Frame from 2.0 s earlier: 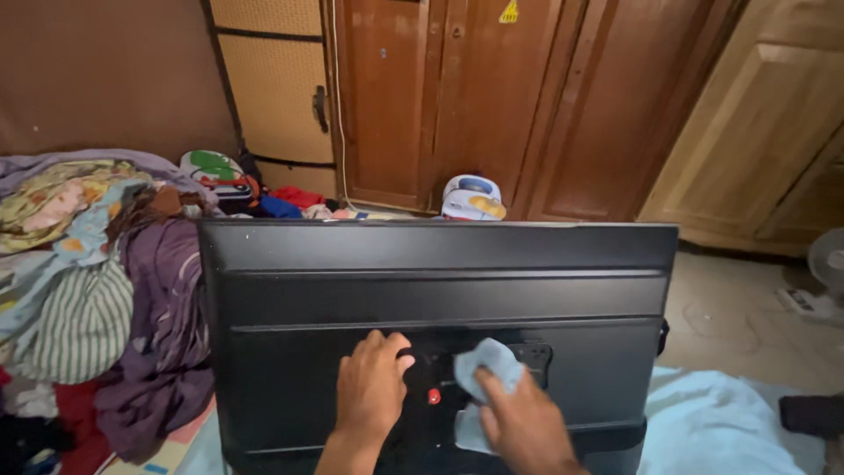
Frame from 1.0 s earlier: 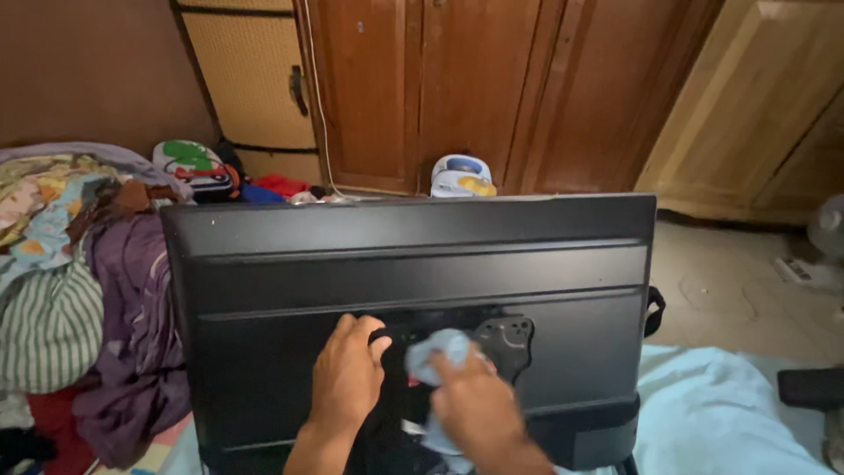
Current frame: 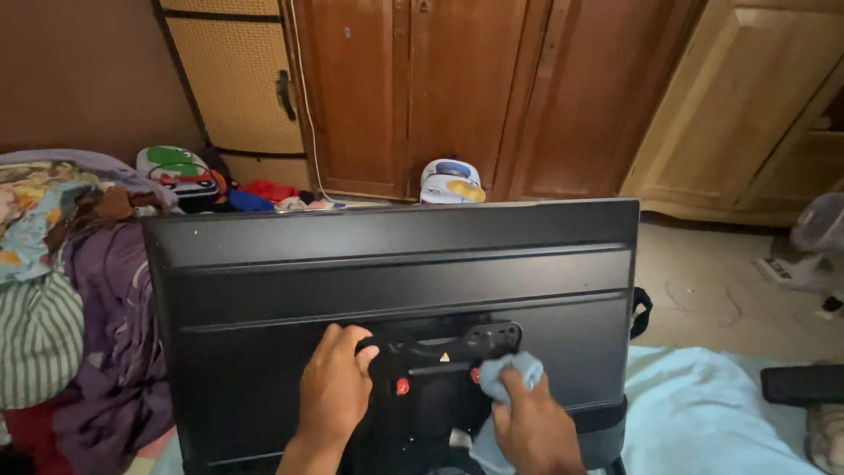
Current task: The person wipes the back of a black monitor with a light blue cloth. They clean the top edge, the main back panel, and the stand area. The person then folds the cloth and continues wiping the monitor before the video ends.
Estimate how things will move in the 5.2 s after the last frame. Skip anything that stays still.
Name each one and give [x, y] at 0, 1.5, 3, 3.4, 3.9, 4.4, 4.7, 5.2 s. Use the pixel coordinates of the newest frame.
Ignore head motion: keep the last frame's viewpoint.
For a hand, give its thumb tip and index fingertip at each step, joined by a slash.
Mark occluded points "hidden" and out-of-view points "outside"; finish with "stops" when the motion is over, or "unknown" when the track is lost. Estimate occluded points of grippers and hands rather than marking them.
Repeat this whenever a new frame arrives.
light blue cloth: [504, 400] [480, 379] [378, 380] [381, 375] [417, 388] [410, 393] [498, 393] [502, 424]
left hand: [373, 346]/[363, 339] [381, 350]/[372, 342] [352, 374]/[375, 335] [348, 368]/[376, 335] [371, 357]/[373, 339] stops
right hand: [499, 406]/[500, 369] [464, 384]/[463, 357] [368, 390]/[377, 363] [375, 376]/[386, 352] [417, 386]/[418, 360] [407, 398]/[412, 377] [502, 371]/[505, 346] [508, 427]/[505, 391]

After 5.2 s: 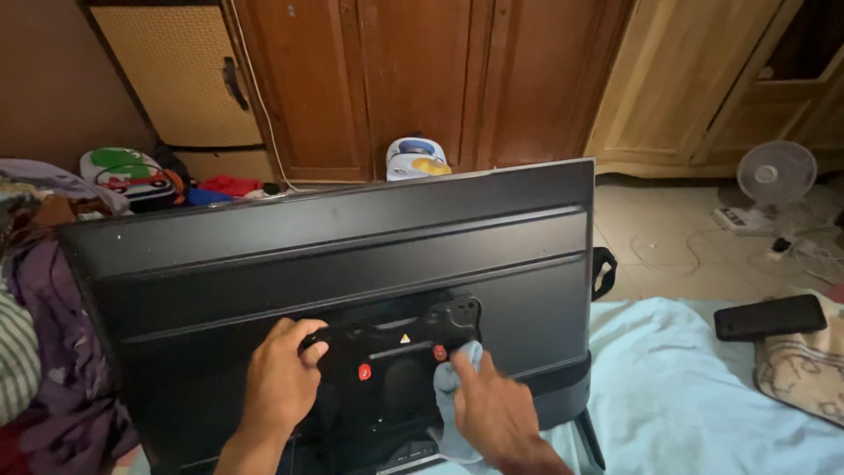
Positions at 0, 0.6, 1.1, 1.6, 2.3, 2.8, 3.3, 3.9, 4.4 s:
light blue cloth: [458, 393] [390, 391] [366, 386] [369, 382] [347, 415] [352, 420] [355, 419] [363, 379] [369, 425]
left hand: [322, 342]/[324, 328] [325, 345]/[324, 328] [322, 342]/[323, 326] [316, 342]/[320, 327] [309, 327]/[319, 327] [309, 334]/[317, 326] [309, 334]/[317, 327] [309, 342]/[316, 334] [313, 346]/[318, 339]
right hand: [463, 395]/[459, 362] [403, 372]/[412, 351] [368, 383]/[371, 358] [366, 380]/[365, 349] [338, 432]/[345, 388] [351, 438]/[354, 397] [352, 438]/[350, 401] [375, 388]/[371, 364] [366, 434]/[366, 405]

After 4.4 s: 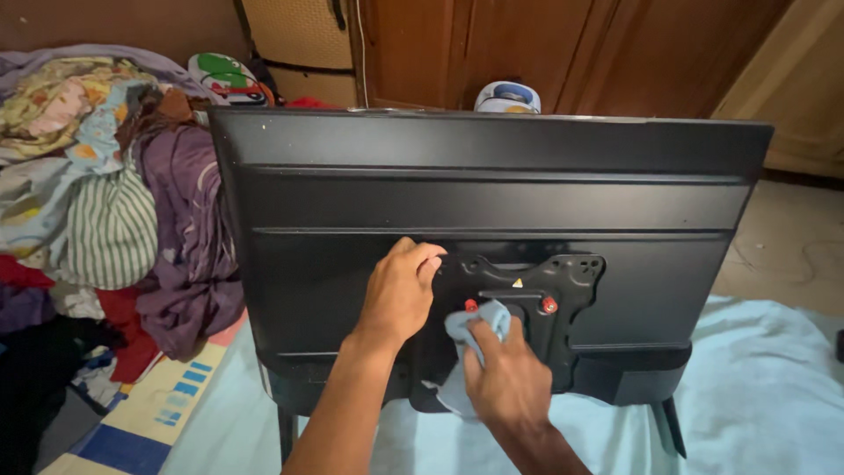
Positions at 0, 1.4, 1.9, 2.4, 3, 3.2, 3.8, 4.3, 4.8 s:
light blue cloth: [472, 346] [481, 390] [495, 402] [477, 398] [509, 401] [527, 409] [532, 408] [540, 417] [535, 388]
left hand: [437, 259]/[442, 253] [461, 292]/[440, 251] [470, 314]/[431, 250] stops
right hand: [469, 353]/[472, 328] [471, 399]/[476, 372] [495, 401]/[496, 383] [468, 408]/[472, 380] [508, 400]/[518, 380] [531, 402]/[540, 385] [532, 402]/[539, 378] [537, 402]/[549, 384] [541, 376]/[552, 358]

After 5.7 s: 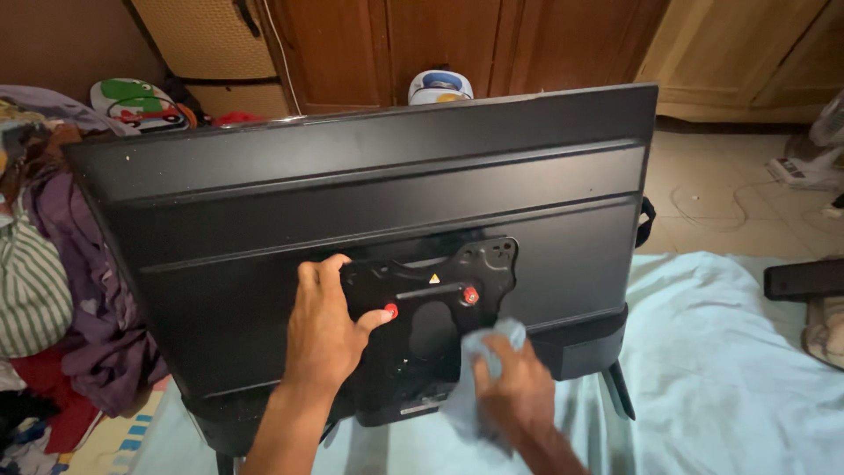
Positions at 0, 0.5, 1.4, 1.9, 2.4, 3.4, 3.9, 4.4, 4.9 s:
light blue cloth: [481, 369] [465, 299] [489, 357] [386, 390] [473, 393] [460, 384] [497, 343] [446, 299] [479, 297]
right hand: [478, 361]/[484, 340] [439, 302]/[441, 279] [489, 358]/[490, 335] [376, 413]/[383, 381] [470, 385]/[483, 365] [448, 389]/[456, 363] [498, 334]/[505, 312] [396, 309]/[403, 281] [480, 280]/[482, 254]

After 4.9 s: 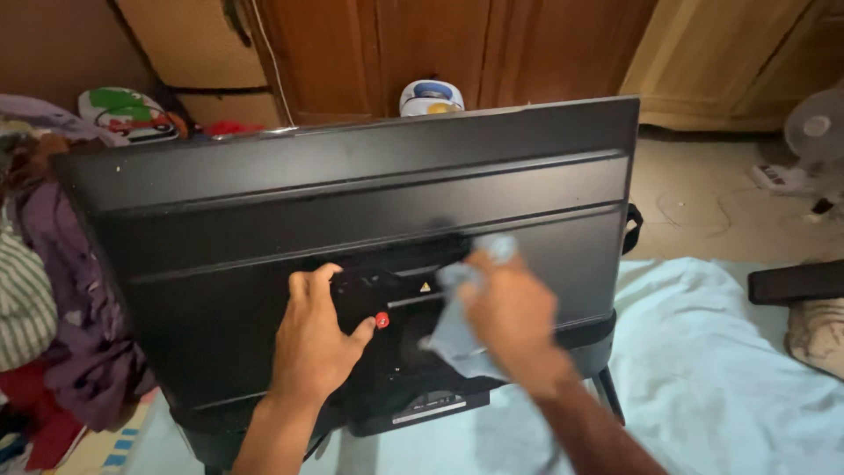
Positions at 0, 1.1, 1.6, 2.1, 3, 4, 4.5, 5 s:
light blue cloth: [468, 303] [486, 385] [439, 360] [479, 274] [490, 282] [455, 290] [435, 312] [458, 286]
left hand: [372, 321]/[334, 267] [376, 317]/[336, 266] [379, 318]/[339, 268] [371, 342]/[317, 278] [424, 396]/[429, 397] [369, 292]/[362, 271] [355, 281]/[365, 267] [364, 290]/[364, 264]
right hand: [469, 287]/[470, 261] [471, 400]/[478, 375] [428, 366]/[434, 344] [474, 270]/[480, 242] [484, 271]/[481, 250] [438, 299]/[427, 279] [395, 314]/[393, 297] [449, 271]/[443, 252]

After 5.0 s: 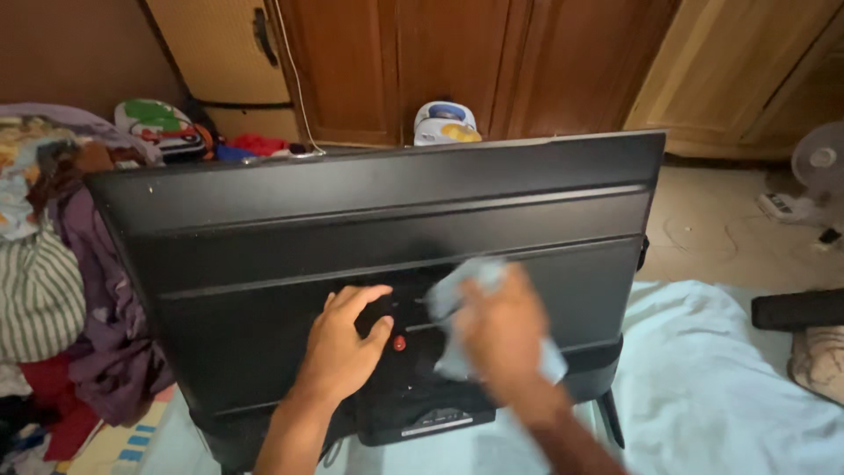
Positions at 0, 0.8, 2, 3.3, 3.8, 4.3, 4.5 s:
light blue cloth: [477, 317] [385, 416] [507, 435] [516, 322] [525, 332] [513, 378] [521, 324]
right hand: [470, 302]/[464, 283] [381, 441]/[387, 412] [510, 430]/[520, 414] [524, 305]/[541, 289] [543, 307]/[545, 305] [512, 376]/[521, 358] [522, 322]/[535, 303]

